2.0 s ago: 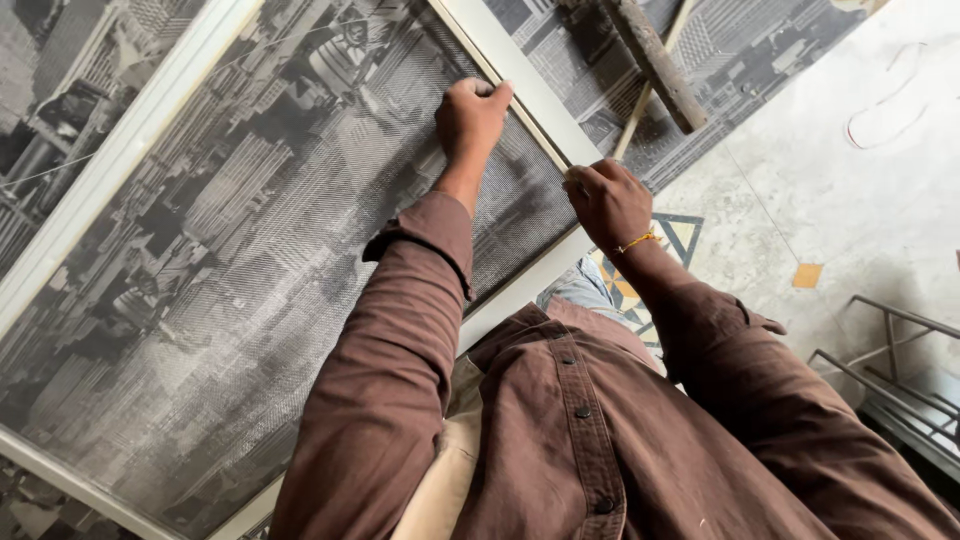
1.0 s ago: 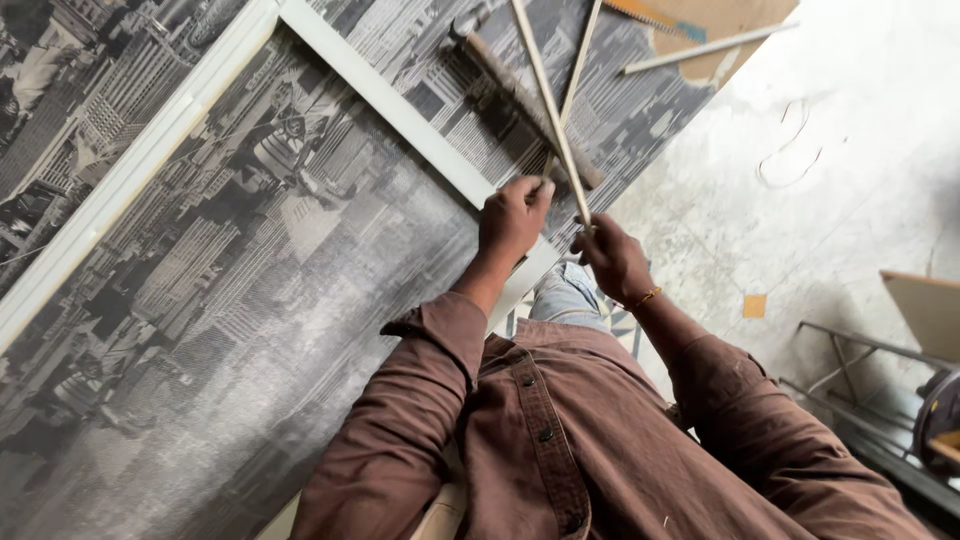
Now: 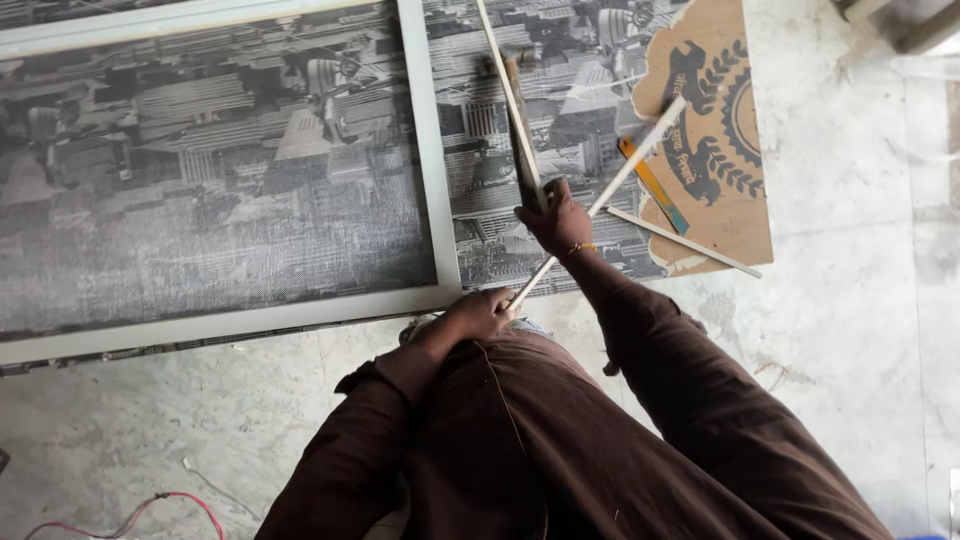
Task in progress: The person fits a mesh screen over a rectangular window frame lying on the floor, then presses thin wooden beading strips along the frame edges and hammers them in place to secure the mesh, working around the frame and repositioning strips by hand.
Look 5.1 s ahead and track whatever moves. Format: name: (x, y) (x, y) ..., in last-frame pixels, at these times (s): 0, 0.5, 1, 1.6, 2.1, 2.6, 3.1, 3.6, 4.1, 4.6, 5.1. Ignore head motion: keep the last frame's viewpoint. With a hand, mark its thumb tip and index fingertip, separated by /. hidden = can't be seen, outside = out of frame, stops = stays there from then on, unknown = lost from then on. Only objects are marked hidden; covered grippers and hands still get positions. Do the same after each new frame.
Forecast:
thin wooden beading strip: (507, 87) (588, 68) (530, 183) stops
thin wooden beading strip: (602, 201) (489, 257) (388, 164) (393, 132) (395, 134) (397, 133) (402, 141) (406, 147) (421, 184) (415, 164) (415, 160)
left hand: (511, 311)/(514, 295) (391, 367)/(389, 365) (395, 291)/(395, 283) (406, 248)/(403, 242) (410, 247)/(407, 241) (412, 247)/(409, 243) (415, 244)/(405, 242) (425, 249)/(418, 250) (443, 253)/(430, 253) stops
right hand: (514, 210)/(547, 188) (598, 155)/(610, 149) (531, 288)/(538, 248) (539, 315)/(543, 281) stops

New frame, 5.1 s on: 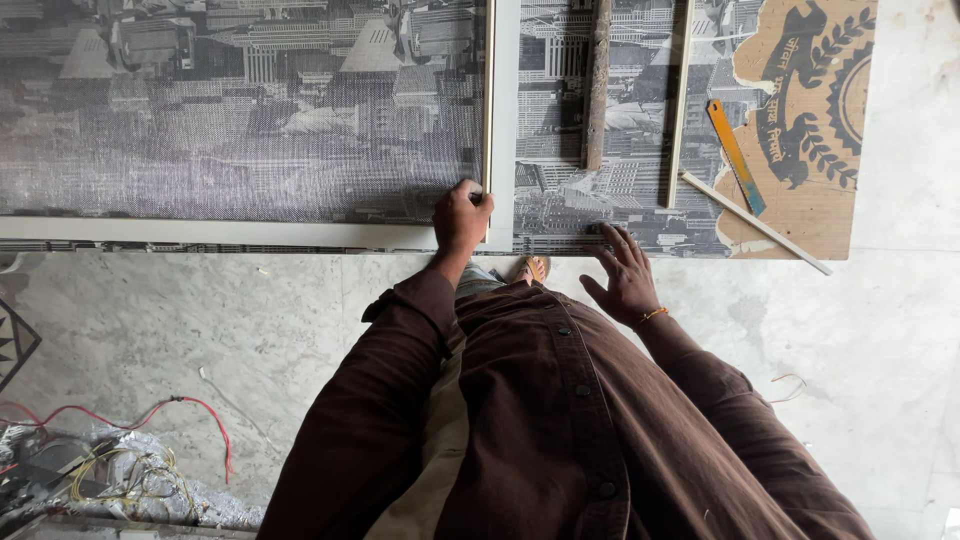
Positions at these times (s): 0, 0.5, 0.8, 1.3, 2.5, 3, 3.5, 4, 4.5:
thin wooden beading strip: (489, 90) (487, 89) (488, 91) (488, 91) (486, 136) (485, 150) (492, 168) (497, 171) (499, 164)
left hand: (491, 193)/(481, 193) (490, 195)/(480, 193) (490, 195)/(480, 195) (490, 194)/(480, 195) (494, 210)/(477, 206) (492, 224)/(474, 205) (483, 245)/(495, 230) (489, 235)/(497, 228) (491, 233)/(497, 229)
right hand: (582, 278)/(590, 245) (582, 279)/(591, 249) (582, 280)/(591, 250) (580, 281)/(588, 250) (479, 255)/(495, 254) (480, 257)/(489, 261) (484, 256)/(494, 264) (490, 257)/(499, 264) (490, 258)/(502, 268)

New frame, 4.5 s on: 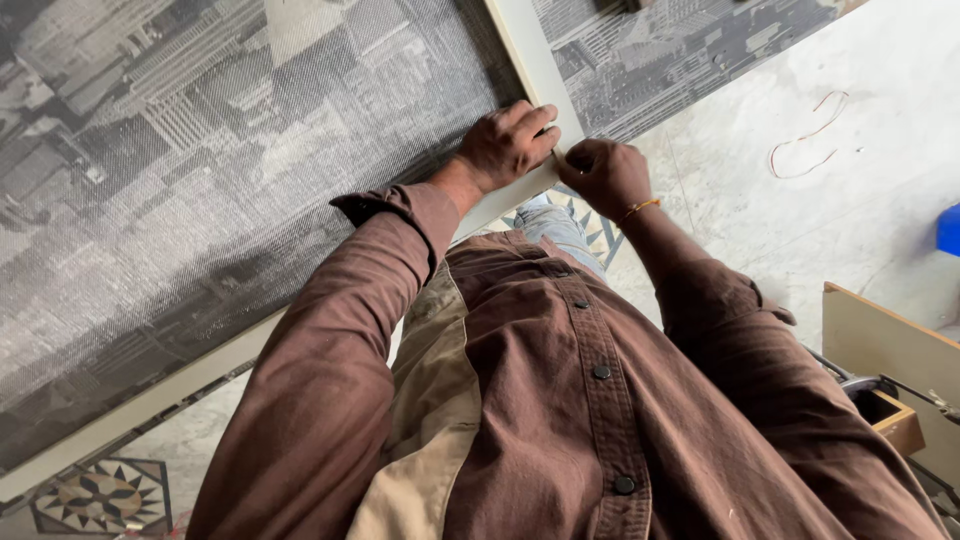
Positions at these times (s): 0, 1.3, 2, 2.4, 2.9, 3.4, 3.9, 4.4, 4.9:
thin wooden beading strip: (510, 50) (553, 262) (567, 282) (556, 246) (541, 243) (540, 273) (554, 287) (566, 299) (584, 292)
orange hacksaw blade: hidden outside outside (854, 50) (843, 43) (837, 60) (812, 67) (821, 94) (859, 101)
left hand: (546, 137)/(550, 130) (643, 140)/(627, 129) (651, 107)/(633, 111) (678, 51)/(654, 72) (704, 51)/(683, 57) (684, 62)/(671, 62) (692, 67)/(684, 72) (698, 80)/(692, 79) (698, 85)/(692, 82)
right hand: (558, 165)/(573, 167) outside outside (804, 99)/(807, 56) (801, 85)/(787, 46) (796, 104)/(789, 67) (789, 88)/(766, 70) (797, 105)/(763, 88) (812, 109)/(787, 85)

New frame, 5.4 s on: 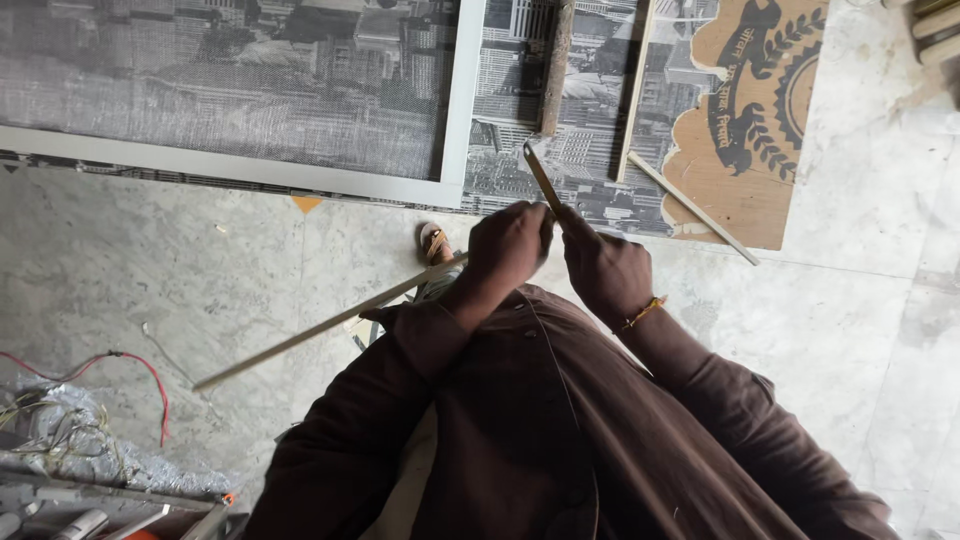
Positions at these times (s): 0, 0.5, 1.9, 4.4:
thin wooden beading strip: (367, 305) (371, 299) (527, 151) (294, 121)
orange hacksaw blade: (547, 189) (562, 173) (711, 1) outside
left hand: (538, 220)/(533, 213) (536, 226)/(529, 221) (533, 158)/(537, 154) (91, 466)/(48, 400)
right hand: (567, 244)/(560, 215) (567, 248)/(559, 216) (618, 203)/(615, 179) (553, 231)/(530, 230)

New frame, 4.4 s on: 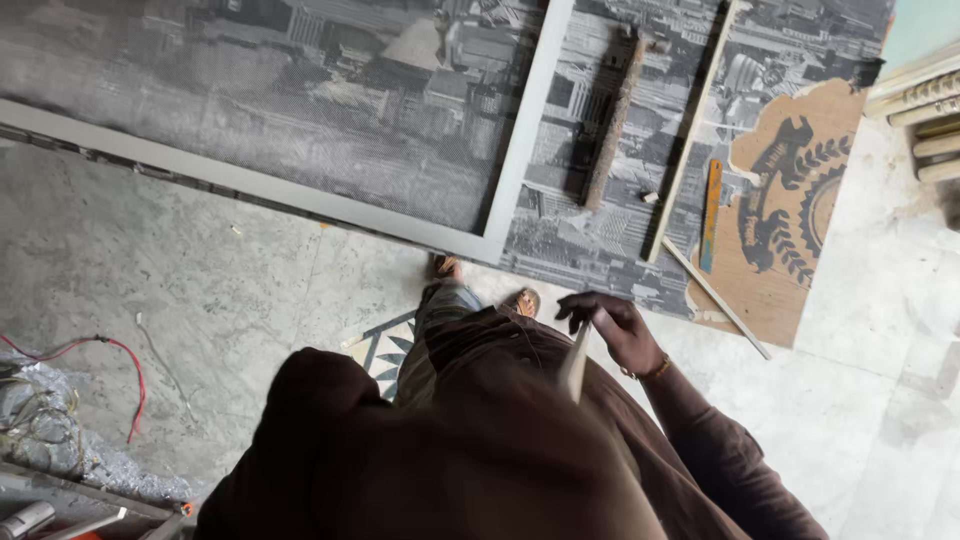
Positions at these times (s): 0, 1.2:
thin wooden beading strip: (576, 360) (429, 26)
left hand: outside (434, 25)/(422, 31)
right hand: (591, 310)/(567, 303) outside

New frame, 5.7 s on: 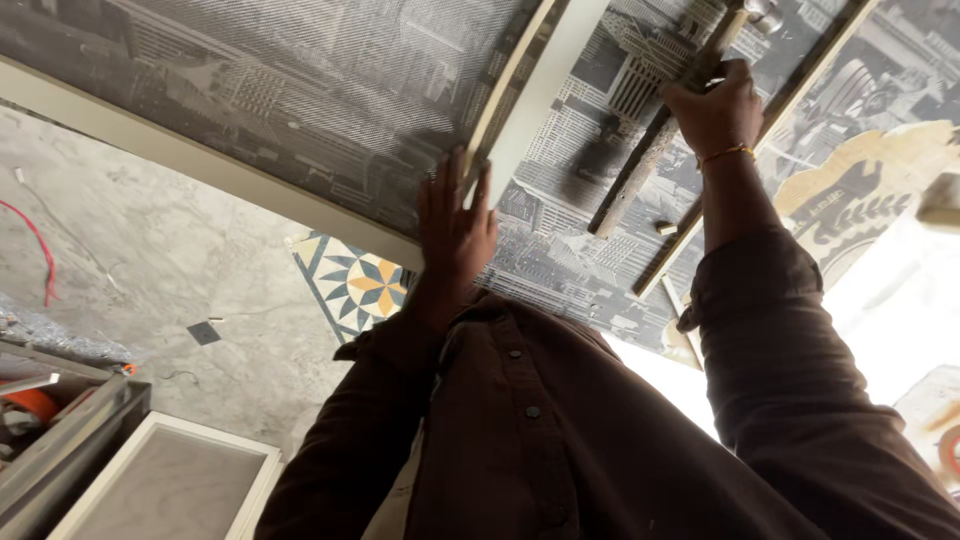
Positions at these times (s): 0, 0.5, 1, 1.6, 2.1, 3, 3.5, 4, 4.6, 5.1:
thin wooden beading strip: (513, 63) (526, 54) (531, 59) (541, 59) (549, 70) (557, 71) (555, 81) (568, 75) (570, 84) (556, 98)
wooden-handled hammer: (665, 123) outside hidden hidden outside outside outside (624, 53) (521, 57) (534, 172)
left hand: (495, 212)/(486, 162) (514, 172)/(461, 134) (520, 171)/(470, 137) (527, 174)/(485, 139) (529, 172)/(489, 139) (534, 175)/(495, 142) (538, 175)/(499, 144) (542, 175)/(504, 147) (547, 177)/(508, 167) (512, 223)/(467, 208)
right hand: (672, 86)/(708, 76) outside outside outside outside outside (721, 3)/outside (674, 72)/(651, 17) (572, 123)/(537, 50) (575, 207)/(542, 138)

